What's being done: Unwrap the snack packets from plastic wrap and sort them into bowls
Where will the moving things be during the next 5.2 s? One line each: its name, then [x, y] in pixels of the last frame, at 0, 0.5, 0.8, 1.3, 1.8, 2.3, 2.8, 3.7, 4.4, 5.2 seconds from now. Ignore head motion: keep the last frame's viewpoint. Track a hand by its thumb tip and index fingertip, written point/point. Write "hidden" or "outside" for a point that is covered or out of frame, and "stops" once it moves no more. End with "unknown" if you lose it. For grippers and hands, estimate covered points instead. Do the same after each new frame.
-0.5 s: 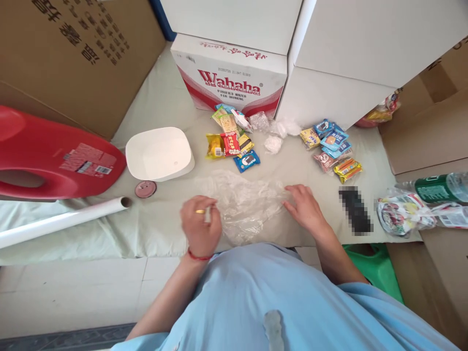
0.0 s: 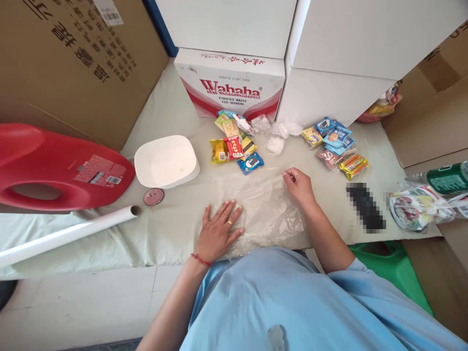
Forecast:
clear plastic wrap sheet: [257, 213] [255, 216] [246, 218] [246, 218] [246, 218] [246, 218] [246, 218] [237, 202] [244, 198] [244, 195]
blue snack packet: [250, 163] [250, 163] [255, 164] [255, 166] [291, 158] [248, 209] [247, 211] [245, 207] stops
left hand: [240, 228]/[242, 208] [231, 216]/[232, 200] [234, 216]/[233, 199] [234, 216]/[234, 198] [236, 216]/[234, 198] [234, 214]/[234, 197] [229, 214]/[230, 197] [212, 209]/[214, 215] [235, 202]/[239, 198] [201, 191]/[194, 188]
right hand: [282, 176]/[279, 178] [265, 165]/[254, 157] [267, 163]/[262, 160] [257, 163]/[261, 160] [287, 165]/[295, 160] [256, 219]/[253, 205] [259, 220]/[252, 209] [272, 190]/[277, 196] [278, 191]/[280, 195] [282, 191]/[283, 195]

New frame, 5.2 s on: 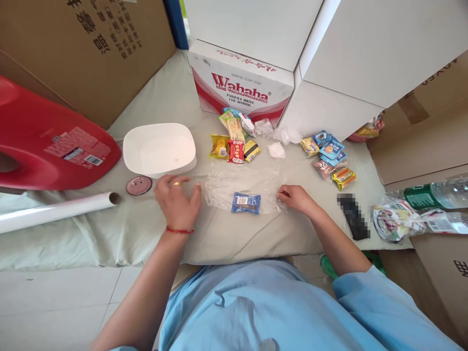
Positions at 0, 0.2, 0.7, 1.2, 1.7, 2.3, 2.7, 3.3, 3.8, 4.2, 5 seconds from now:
clear plastic wrap sheet: [245, 193] [244, 193] [250, 193] [247, 193] [235, 202] [250, 196] [254, 199] [247, 188] [245, 188] [273, 174] [305, 159]
blue snack packet: [246, 203] [246, 203] [246, 203] [246, 203] [242, 202] [245, 195] [246, 197] [247, 188] [246, 188] [273, 175] [305, 159]
left hand: [198, 184]/[191, 181] [206, 212]/[209, 203] [238, 204]/[244, 197] [241, 206]/[247, 199] [208, 201]/[217, 200] [251, 208]/[258, 201] [252, 216]/[260, 203] [228, 232]/[241, 221] [217, 231]/[224, 224] stops
right hand: [279, 195]/[280, 199] [279, 194]/[280, 199] [285, 182]/[285, 185] [252, 177]/[251, 174] [252, 212]/[240, 212] [256, 220]/[246, 216] [275, 201]/[275, 196] [229, 205]/[230, 202] [254, 202]/[238, 199] unknown

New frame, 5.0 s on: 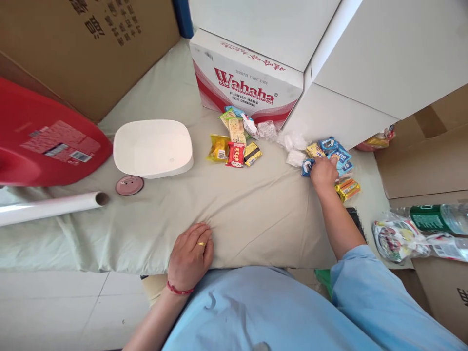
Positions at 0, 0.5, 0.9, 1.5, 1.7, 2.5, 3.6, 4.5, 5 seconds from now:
clear plastic wrap sheet: [295, 158] [284, 165] [242, 202] [244, 199] [239, 200] [249, 198] [262, 209] [241, 201] [250, 200]
left hand: [209, 236]/[214, 231] [207, 238]/[212, 232] [218, 236]/[210, 219] [234, 183]/[230, 190] [236, 183]/[233, 190] [225, 185]/[235, 194] [249, 206]/[245, 198] [216, 194]/[212, 199] [238, 198]/[244, 189]
right hand: [317, 163]/[313, 161] [287, 169]/[284, 167] [250, 201]/[252, 202] [267, 193]/[267, 188] [245, 217]/[247, 204] [273, 190]/[274, 191] [269, 197]/[268, 191] [267, 189]/[266, 190] [264, 193]/[263, 194]

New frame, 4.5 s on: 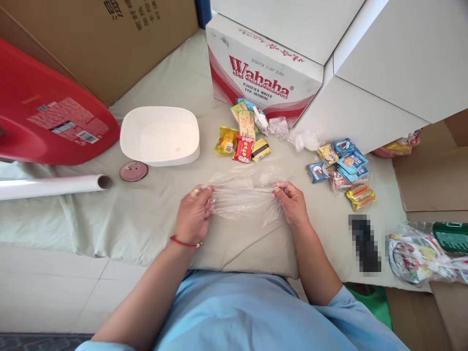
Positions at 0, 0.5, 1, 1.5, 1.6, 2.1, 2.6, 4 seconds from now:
clear plastic wrap sheet: [245, 198] [254, 198] [256, 204] [249, 212] stops
yellow snack packet: [227, 141] [227, 141] [227, 141] [227, 141] [227, 141] [213, 134] [251, 194] [246, 200]
left hand: [219, 188]/[215, 193] [243, 194]/[249, 185] [233, 198]/[235, 181] [228, 203]/[231, 184] [229, 203]/[231, 184] [230, 203]/[231, 184] [230, 203]/[230, 182] [213, 243]/[225, 218]
right hand: [273, 188]/[272, 189] [270, 192]/[269, 193] [300, 200]/[298, 199] [277, 183]/[272, 184] [263, 164]/[262, 168] [223, 140]/[222, 131] [251, 203]/[245, 183] [267, 253]/[262, 234]

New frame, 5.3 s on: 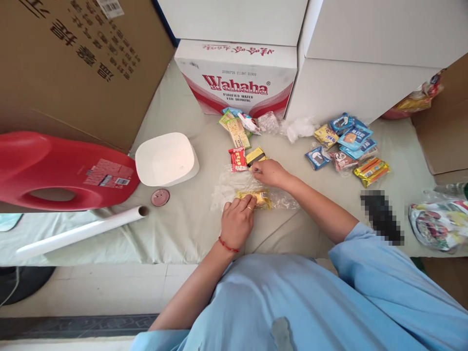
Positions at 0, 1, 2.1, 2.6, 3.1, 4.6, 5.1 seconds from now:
clear plastic wrap sheet: [256, 193] [260, 198] [239, 196] [246, 193] [331, 180] [322, 176] [322, 176]
yellow snack packet: [254, 199] [252, 199] [239, 196] [246, 194] [331, 180] [322, 176] [322, 176]
clear plastic wrap sheet: [268, 123] [268, 123] [268, 123] [268, 123] [268, 123] [274, 148] [263, 196]
left hand: [250, 207]/[257, 198] [241, 205]/[240, 205] [249, 220]/[256, 211] [235, 219]/[242, 215] [242, 215]/[248, 213] [243, 212]/[250, 211] [270, 206]/[257, 185]
right hand: [254, 175]/[251, 172] [256, 212]/[246, 212] [242, 195]/[240, 197] [250, 203]/[245, 195] [338, 170]/[335, 162] [282, 142]/[285, 143] [273, 192]/[276, 193]

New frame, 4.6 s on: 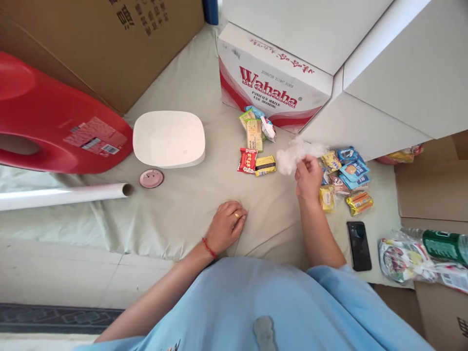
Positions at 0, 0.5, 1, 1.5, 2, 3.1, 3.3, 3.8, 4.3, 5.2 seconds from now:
clear plastic wrap sheet: [287, 161] [269, 204] [268, 202] [269, 204] [259, 205] [255, 204] [259, 203] [259, 204] [253, 204] [260, 220]
left hand: [243, 216]/[249, 216] [275, 217]/[265, 192] [268, 212]/[261, 202] [250, 196]/[248, 201] [247, 204]/[243, 203] [240, 189]/[232, 199] [230, 184]/[226, 198] [229, 183]/[230, 197] [210, 182]/[230, 196] [248, 209]/[243, 213]
right hand: [298, 158]/[299, 158] [280, 203]/[281, 204] [276, 195]/[279, 195] [284, 190]/[286, 190] [273, 195]/[272, 193] [287, 192]/[285, 192] [299, 190]/[299, 193] [259, 217]/[255, 212] [255, 217]/[253, 218] [274, 195]/[276, 199]

